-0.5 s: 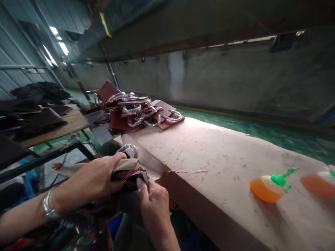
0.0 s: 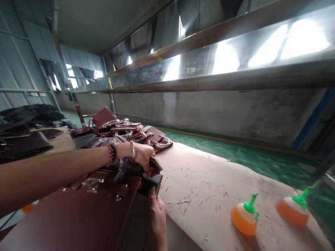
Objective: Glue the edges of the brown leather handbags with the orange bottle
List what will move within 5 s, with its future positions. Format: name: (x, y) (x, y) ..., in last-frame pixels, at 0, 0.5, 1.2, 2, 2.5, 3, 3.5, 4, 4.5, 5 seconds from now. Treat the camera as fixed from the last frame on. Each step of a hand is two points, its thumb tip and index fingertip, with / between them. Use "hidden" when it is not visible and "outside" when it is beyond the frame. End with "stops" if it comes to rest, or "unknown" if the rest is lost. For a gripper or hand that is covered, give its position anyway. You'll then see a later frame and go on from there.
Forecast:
brown leather handbag: (94, 213) (152, 192) (148, 192) (143, 185) (148, 189) (148, 196) (157, 188) (154, 191) (147, 197) (147, 198)
orange glue bottle with green nozzle: (244, 219) (244, 219) (244, 219) (244, 219) (244, 219) (244, 216) (207, 197) (202, 212) (213, 210) (208, 194)
right hand: (154, 186)/(141, 190) (180, 182)/(183, 184) (182, 171)/(182, 177) (166, 155)/(167, 158) (170, 172)/(169, 170) (234, 212)/(253, 219) (215, 198)/(218, 196) (206, 211)/(212, 208) (211, 205)/(223, 207) (206, 198)/(213, 188)

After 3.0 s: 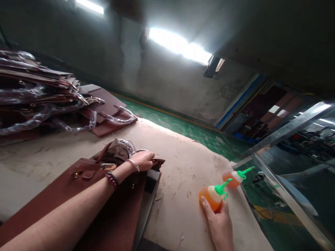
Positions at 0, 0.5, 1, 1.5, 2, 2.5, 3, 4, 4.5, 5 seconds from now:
brown leather handbag: (94, 209) (111, 192) (107, 196) (93, 209) (91, 214) (89, 217) (89, 219) (87, 219) (90, 224) (85, 225)
orange glue bottle with green nozzle: (211, 198) (192, 200) (187, 222) (194, 209) (189, 192) (189, 191) (188, 194) (187, 211) (183, 230) outside
right hand: (205, 197)/(214, 195) (204, 202)/(199, 192) (195, 225)/(192, 206) (195, 208)/(198, 197) (187, 196)/(193, 181) (189, 195)/(192, 181) (188, 198)/(190, 184) (188, 217)/(189, 199) unknown

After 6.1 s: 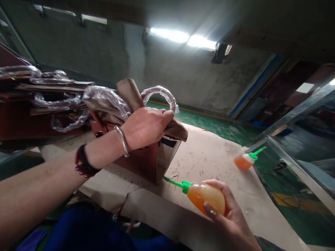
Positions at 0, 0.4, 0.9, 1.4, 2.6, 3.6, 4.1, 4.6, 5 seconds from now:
brown leather handbag: (133, 158) (138, 149) (139, 152) (139, 154) (117, 168) hidden hidden (116, 187) (122, 186)
orange glue bottle with green nozzle: (205, 199) (197, 189) (191, 184) (188, 189) (184, 203) (180, 223) outside outside outside
right hand: (206, 201)/(208, 185) (195, 191)/(200, 179) (188, 187)/(194, 175) (185, 192)/(190, 180) (182, 208)/(185, 192) (177, 229)/(182, 208) outside/(178, 229) outside/(175, 238) outside/(168, 245)

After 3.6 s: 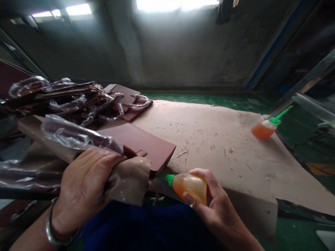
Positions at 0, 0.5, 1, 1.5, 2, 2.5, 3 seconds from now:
orange glue bottle with green nozzle: (189, 188) (183, 210) (180, 216) (171, 228) (174, 216) (176, 208) (188, 178)
right hand: (186, 192)/(190, 177) (180, 216)/(185, 191) (176, 225)/(182, 197) (165, 237)/(174, 202) unknown

